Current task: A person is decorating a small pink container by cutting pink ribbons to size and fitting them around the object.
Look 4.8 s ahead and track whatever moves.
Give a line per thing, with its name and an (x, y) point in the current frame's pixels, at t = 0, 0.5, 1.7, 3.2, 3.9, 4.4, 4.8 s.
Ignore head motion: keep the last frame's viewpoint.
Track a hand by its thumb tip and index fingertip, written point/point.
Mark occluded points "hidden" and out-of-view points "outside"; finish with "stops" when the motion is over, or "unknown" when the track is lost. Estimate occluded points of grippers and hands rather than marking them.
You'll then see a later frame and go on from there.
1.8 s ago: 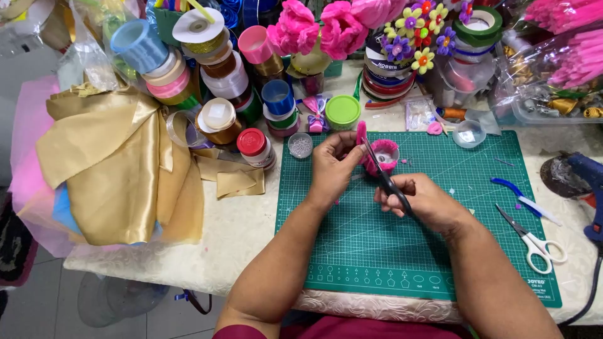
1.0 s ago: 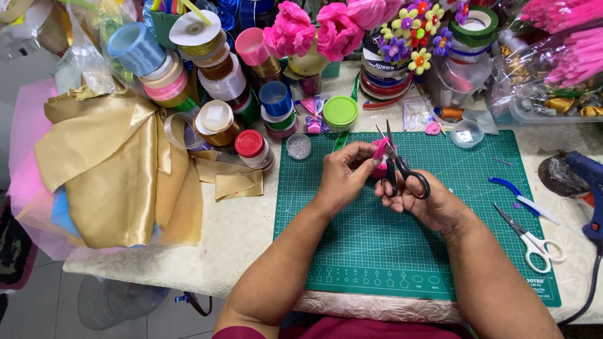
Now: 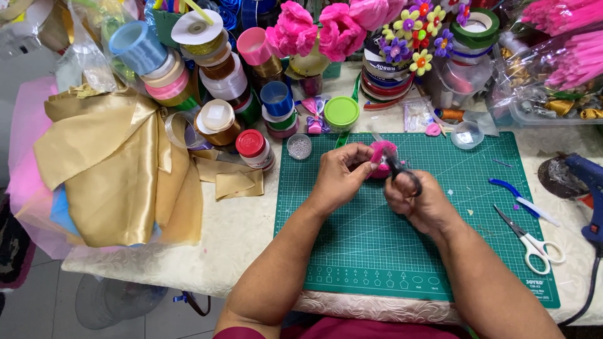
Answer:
black scissors with orange-lined handles: (393, 164) (412, 144) (382, 202) stops
pink pipe cleaner piece: (376, 154) (349, 151) (349, 148) (396, 160) stops
left hand: (374, 165)/(378, 155) (347, 157)/(347, 143) (350, 147)/(350, 137) (380, 167)/(390, 153) (397, 184)/(393, 144) (389, 168)/(388, 151) (388, 164)/(386, 156)
right hand: (395, 172)/(399, 194) (412, 160)/(392, 174) (376, 201)/(379, 192) (409, 157)/(410, 144) (420, 150)/(418, 146) stops

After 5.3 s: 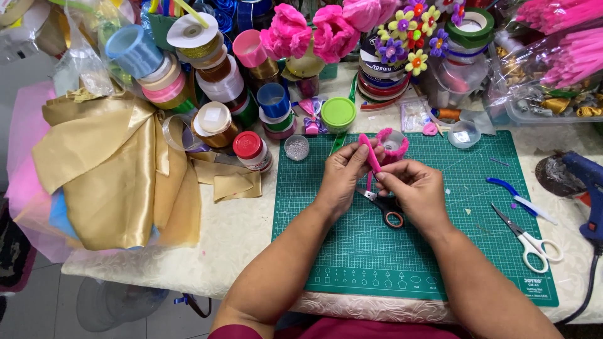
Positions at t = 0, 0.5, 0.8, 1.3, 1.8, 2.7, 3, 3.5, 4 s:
black scissors with orange-lined handles: (380, 201) (378, 200) (379, 197) (376, 184) (377, 177) (390, 165) (388, 165) (427, 150) (434, 159)
pink pipe cleaner piece: (370, 153) (333, 137) (331, 130) (345, 135) (354, 138) (376, 149) (375, 149) (372, 153) hidden
left hand: (369, 143)/(377, 138) (334, 132)/(337, 125) (332, 130)/(337, 123) (344, 140)/(352, 130) (350, 142)/(359, 135) (373, 152)/(386, 147) (373, 151)/(385, 146) (365, 161)/(374, 147) (404, 165)/(399, 148)
right hand: (378, 175)/(380, 169) (398, 216)/(404, 211) (402, 205)/(402, 200) (368, 209)/(381, 208) (377, 202)/(373, 209) (399, 177)/(383, 195) (396, 177)/(389, 199) (416, 172)/(443, 156) (434, 183)/(447, 180)

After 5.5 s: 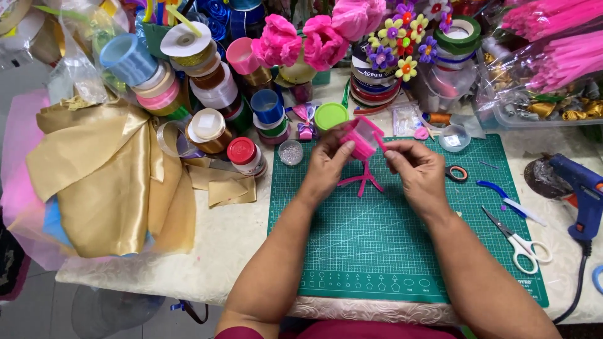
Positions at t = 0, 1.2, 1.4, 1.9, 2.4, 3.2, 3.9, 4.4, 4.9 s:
pink pipe cleaner piece: (381, 143) (367, 157) (368, 155) (368, 158) (367, 159) (367, 159) (366, 160) (366, 159) (366, 154)
left hand: (355, 140)/(358, 134) (362, 144)/(359, 146) (365, 143)/(360, 144) (367, 147)/(361, 148) (365, 145)/(361, 145) (365, 151)/(365, 145) (359, 152)/(364, 141) (363, 153)/(364, 140) (364, 148)/(367, 135)
right hand: (385, 152)/(384, 145) (372, 165)/(376, 159) (378, 160)/(377, 154) (381, 159)/(376, 157) (376, 162)/(376, 156) (374, 163)/(376, 161) (373, 166)/(375, 165) (374, 164)/(377, 164) (377, 158)/(385, 159)

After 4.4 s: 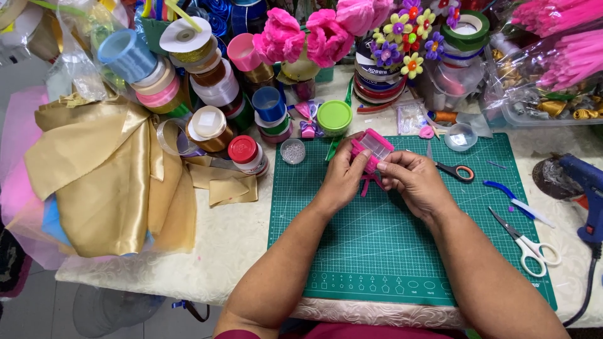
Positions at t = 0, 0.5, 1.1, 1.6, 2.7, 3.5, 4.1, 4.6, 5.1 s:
small clear container covered in pink pipe cleaners: (372, 149) (373, 144) (375, 142) (374, 141) (379, 144) (381, 144) (379, 143) (366, 140) (339, 126)
pink pipe cleaner piece: (370, 158) (370, 153) (370, 155) (370, 153) (374, 155) (374, 156) (378, 154) (367, 149) (343, 131)
pink pipe cleaner piece: (359, 178) (359, 178) (359, 178) (359, 178) (359, 178) (359, 178) (359, 178) (359, 178) (372, 151)
left hand: (367, 152)/(368, 138) (369, 147)/(371, 133) (372, 153)/(370, 154) (371, 152)/(369, 154) (360, 142)/(360, 147) (361, 144)/(357, 146) (368, 151)/(367, 152) (352, 140)/(356, 141) (327, 127)/(332, 130)
right hand: (379, 164)/(381, 163) (382, 158)/(390, 158) (384, 157)/(384, 152) (382, 157)/(382, 153) (384, 156)/(383, 159) (382, 157)/(383, 163) (386, 150)/(384, 154) (379, 154)/(376, 152) (382, 157)/(380, 158)

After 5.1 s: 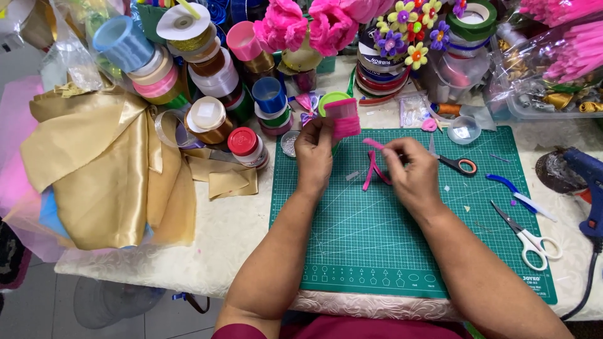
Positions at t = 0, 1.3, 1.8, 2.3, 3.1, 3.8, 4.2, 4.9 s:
small clear container covered in pink pipe cleaners: (342, 118) (364, 132) (363, 131) (377, 140) (376, 144) (372, 128) (379, 127) (384, 129)
pink pipe cleaner piece: (346, 123) (366, 140) (365, 139) (377, 147) (376, 152) hidden hidden hidden
pink pipe cleaner piece: (375, 144) (372, 133) (369, 132) (379, 140) (377, 145) (377, 141) (384, 144) (387, 148)
left hand: (329, 119)/(335, 122) (356, 126)/(357, 135) (355, 124)/(352, 140) (367, 134)/(368, 139) (372, 138)/(367, 140) (374, 140)/(370, 137) (381, 146)/(377, 143) (384, 149)/(381, 146)
right hand: (385, 150)/(383, 151) (392, 144)/(390, 148) (402, 138)/(398, 126) (398, 143)/(391, 134) (399, 147)/(387, 146) (398, 142)/(397, 136) (399, 142)/(404, 135) (400, 141)/(403, 131)

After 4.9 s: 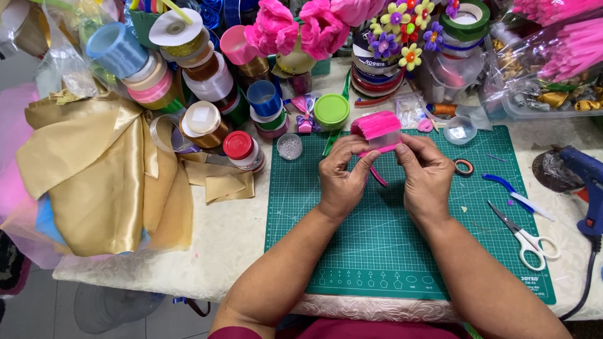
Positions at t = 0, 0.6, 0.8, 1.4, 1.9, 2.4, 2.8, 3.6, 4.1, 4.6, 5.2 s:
small clear container covered in pink pipe cleaners: (378, 131) (379, 134) (383, 134) (387, 135) (387, 133) (376, 137) (328, 116) (371, 143) stops
pink pipe cleaner piece: (364, 179) (364, 179) (364, 179) (364, 179) (364, 179) (365, 173) (366, 169) (373, 142) (364, 147) stops
left hand: (378, 151)/(375, 148) (378, 149)/(375, 142) (370, 143)/(364, 124) (363, 142)/(359, 140) (374, 147)/(369, 142) (378, 150)/(372, 151) (334, 126)/(332, 128) (375, 150)/(371, 147) (373, 150)/(370, 147) (366, 143)/(364, 143) (373, 149)/(369, 150)
right hand: (395, 142)/(397, 132) (390, 145)/(389, 149) (394, 145)/(390, 151) (390, 152)/(391, 158) (397, 147)/(395, 152) (385, 148)/(386, 150) (358, 181)/(374, 180) (391, 145)/(386, 142) (387, 148)/(376, 151) (389, 148)/(385, 143) (390, 149)/(381, 146)

